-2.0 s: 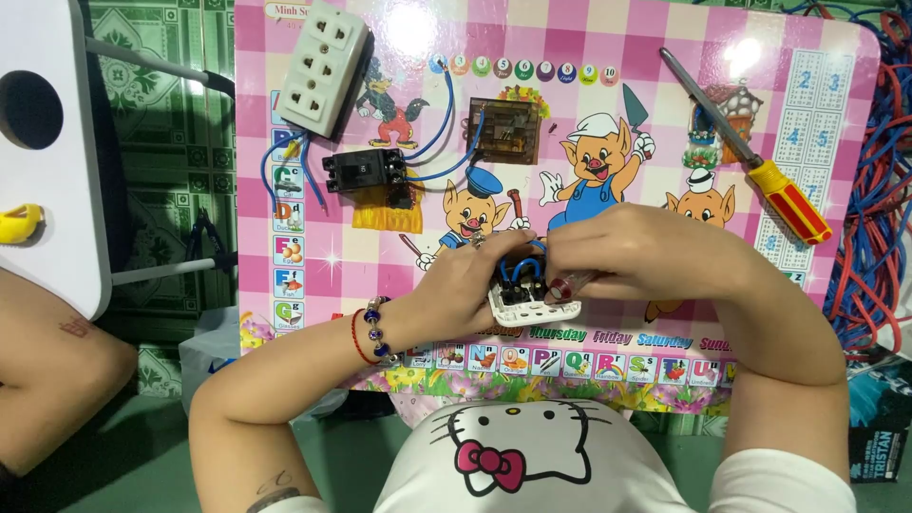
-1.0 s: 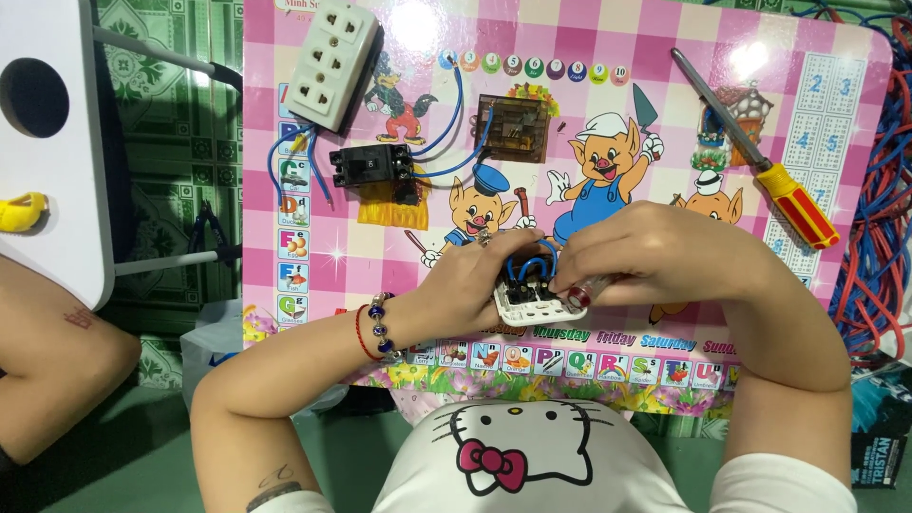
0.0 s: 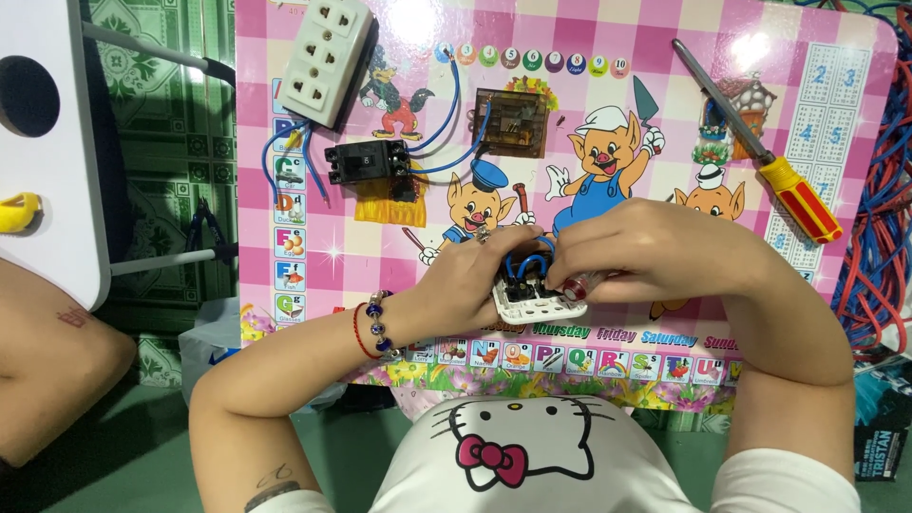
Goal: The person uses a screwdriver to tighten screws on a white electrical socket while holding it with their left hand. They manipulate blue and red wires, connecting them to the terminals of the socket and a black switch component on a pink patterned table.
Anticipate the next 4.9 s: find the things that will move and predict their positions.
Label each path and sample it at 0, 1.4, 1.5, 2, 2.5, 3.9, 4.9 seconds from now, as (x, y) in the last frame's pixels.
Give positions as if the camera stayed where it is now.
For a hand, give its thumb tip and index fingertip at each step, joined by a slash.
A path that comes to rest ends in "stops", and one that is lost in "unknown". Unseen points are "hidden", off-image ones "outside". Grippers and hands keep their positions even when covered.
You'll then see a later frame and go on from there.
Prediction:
clear tester screwdriver with red cap: (589, 282) (583, 278) (583, 276) (586, 279) (586, 279) (584, 279) (681, 274)
right hand: (577, 296)/(558, 289) (571, 282)/(547, 279) (571, 282)/(549, 282) (572, 288)/(556, 286) (571, 285)/(555, 285) (576, 286)/(555, 284) (669, 313)/(679, 257)

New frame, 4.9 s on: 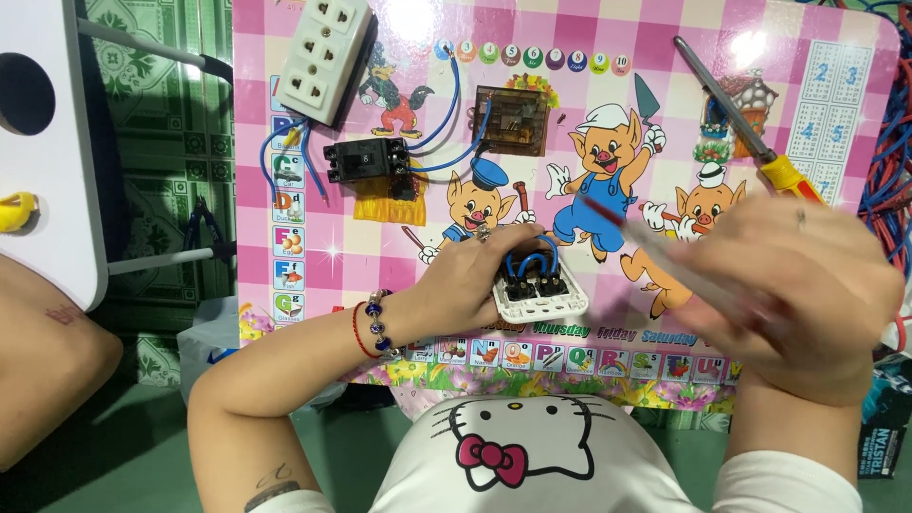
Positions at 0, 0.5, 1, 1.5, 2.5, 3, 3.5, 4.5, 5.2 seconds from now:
clear tester screwdriver with red cap: (684, 274) (687, 332) (672, 329) (664, 340) (627, 360) (628, 362) (626, 361) (627, 353) (624, 350)
right hand: (672, 313)/(682, 257) (720, 359)/(694, 319) (676, 339)/(682, 314) (630, 375)/(625, 314) (682, 420)/(613, 329) (671, 440)/(616, 339) (667, 423)/(593, 321) (669, 424)/(619, 317) (677, 412)/(593, 317)

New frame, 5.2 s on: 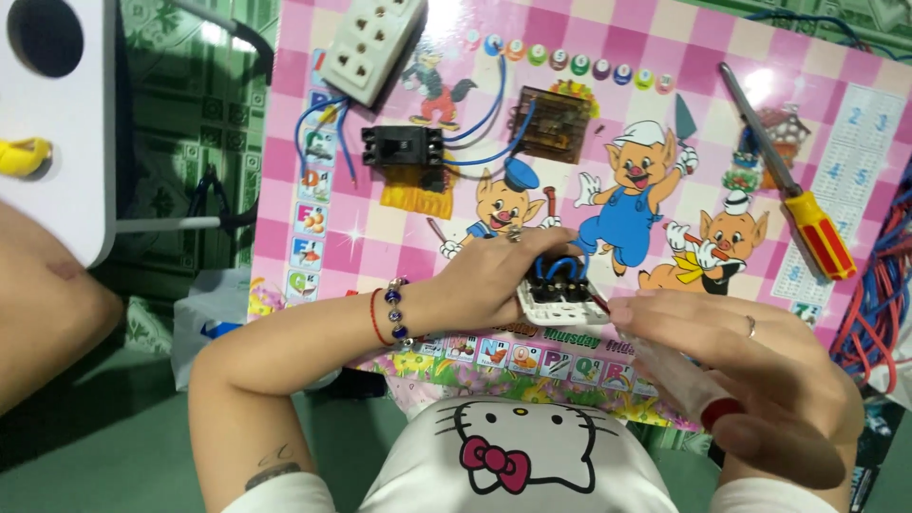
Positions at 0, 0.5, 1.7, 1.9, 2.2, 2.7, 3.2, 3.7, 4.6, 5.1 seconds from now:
white electrical socket with blue wires: (561, 294) (560, 295) (558, 293) (558, 295) (560, 295) (559, 294) (556, 287) (554, 290) (559, 294) (565, 323)
clear tester screwdriver with red cap: (661, 363) (681, 355) (676, 363) (674, 359) (673, 360) (667, 375) (662, 373) (654, 365) (659, 356) (642, 331)
left hand: (554, 295)/(569, 235) (553, 298)/(565, 237) (554, 295)/(563, 234) (549, 293)/(563, 237) (554, 295)/(565, 238) (554, 295)/(564, 235) (554, 293)/(564, 228) (548, 289)/(563, 232) (560, 299)/(570, 238) (565, 301)/(597, 275)
right hand: (718, 430)/(626, 329) (748, 405)/(644, 319) (733, 438)/(662, 341) (726, 423)/(643, 321) (706, 435)/(674, 339) (729, 458)/(636, 347) (671, 420)/(668, 340) (691, 435)/(648, 343) (702, 394)/(676, 390) (634, 349)/(636, 336)

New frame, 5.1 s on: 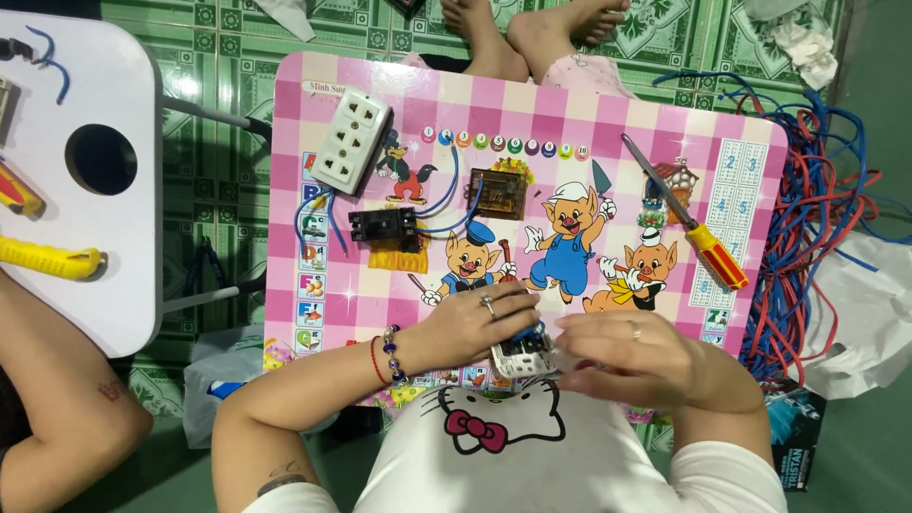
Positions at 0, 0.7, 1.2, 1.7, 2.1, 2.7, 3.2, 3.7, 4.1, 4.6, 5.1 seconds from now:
white electrical socket with blue wires: (523, 351) (502, 294) (510, 305) (503, 305) (506, 307) (526, 322) (518, 318) (517, 326) (527, 302) (520, 307) (522, 309)
clear tester screwdriver with red cap: (564, 359) (595, 259) (595, 243) (613, 171) (608, 187) (663, 211) (683, 205) (644, 262) (637, 257) (570, 214) (568, 207)
left hand: (522, 333)/(541, 313) (513, 316)/(510, 249) (521, 324)/(501, 258) (517, 313)/(487, 267) (520, 318)/(488, 268) (530, 348)/(516, 280) (517, 342)/(510, 275) (539, 340)/(505, 289) (525, 328)/(532, 260) (513, 327)/(534, 264) (514, 321)/(532, 261)
right hand: (563, 371)/(558, 364) (583, 226)/(569, 206) (622, 193)/(591, 196) (622, 189)/(637, 180) (620, 189)/(611, 183) (633, 251)/(659, 183) (623, 253)/(690, 216) (610, 266)/(650, 258) (657, 268)/(620, 232) (559, 217)/(554, 198) (551, 206)/(548, 194)

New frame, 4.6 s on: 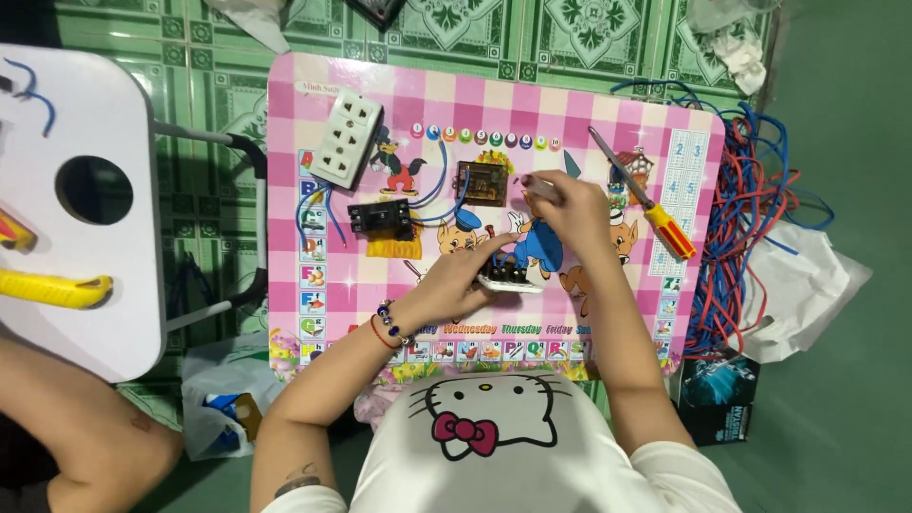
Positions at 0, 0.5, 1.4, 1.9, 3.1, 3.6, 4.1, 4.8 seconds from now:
white electrical socket with blue wires: (507, 275) (508, 277) (499, 288) (495, 283) (496, 287) (508, 288) (494, 255) (502, 256)
clear tester screwdriver with red cap: (546, 191) (544, 185) (496, 276) (498, 272) (514, 276) (578, 238) (619, 287) (598, 264)
left hand: (501, 293)/(518, 236) (501, 288)/(516, 234) (486, 293)/(503, 248) (498, 290)/(503, 240) (487, 291)/(496, 248) (499, 280)/(506, 255) (475, 257)/(483, 223) (490, 253)/(500, 222)
right hand: (536, 195)/(532, 177) (530, 184)/(527, 173) (503, 281)/(496, 273) (504, 278)/(503, 276) (498, 285)/(500, 283) (576, 259)/(556, 239) (632, 297)/(640, 289) (615, 259)/(611, 252)

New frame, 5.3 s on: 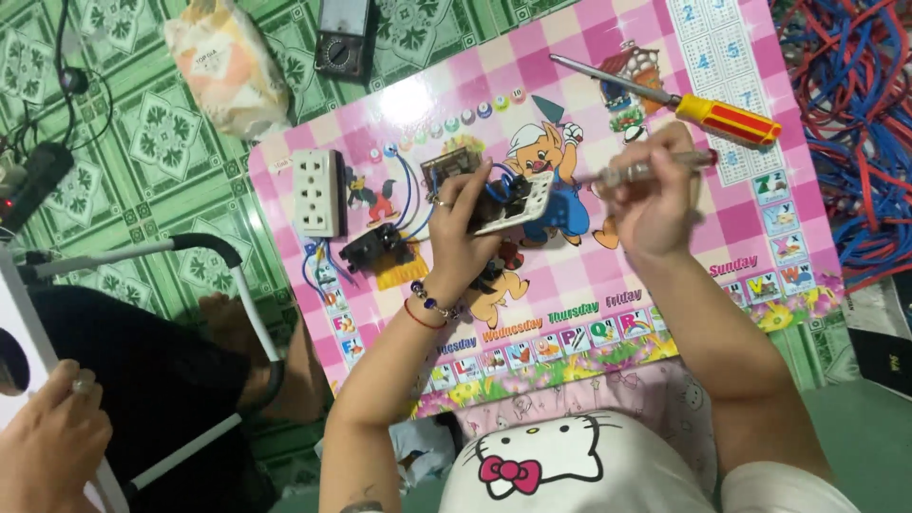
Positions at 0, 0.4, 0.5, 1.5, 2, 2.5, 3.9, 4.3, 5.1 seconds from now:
clear tester screwdriver with red cap: (630, 172) (644, 199) (645, 201) (639, 190) (629, 193) (631, 191) (621, 185) (622, 188) (628, 183)
right hand: (650, 149)/(646, 159) (663, 185)/(664, 184) (668, 187)/(669, 181) (663, 174)/(661, 173) (649, 181)/(650, 181) (650, 175)/(648, 175) (652, 170)/(684, 165) (646, 171)/(687, 166) (661, 162)/(688, 159)

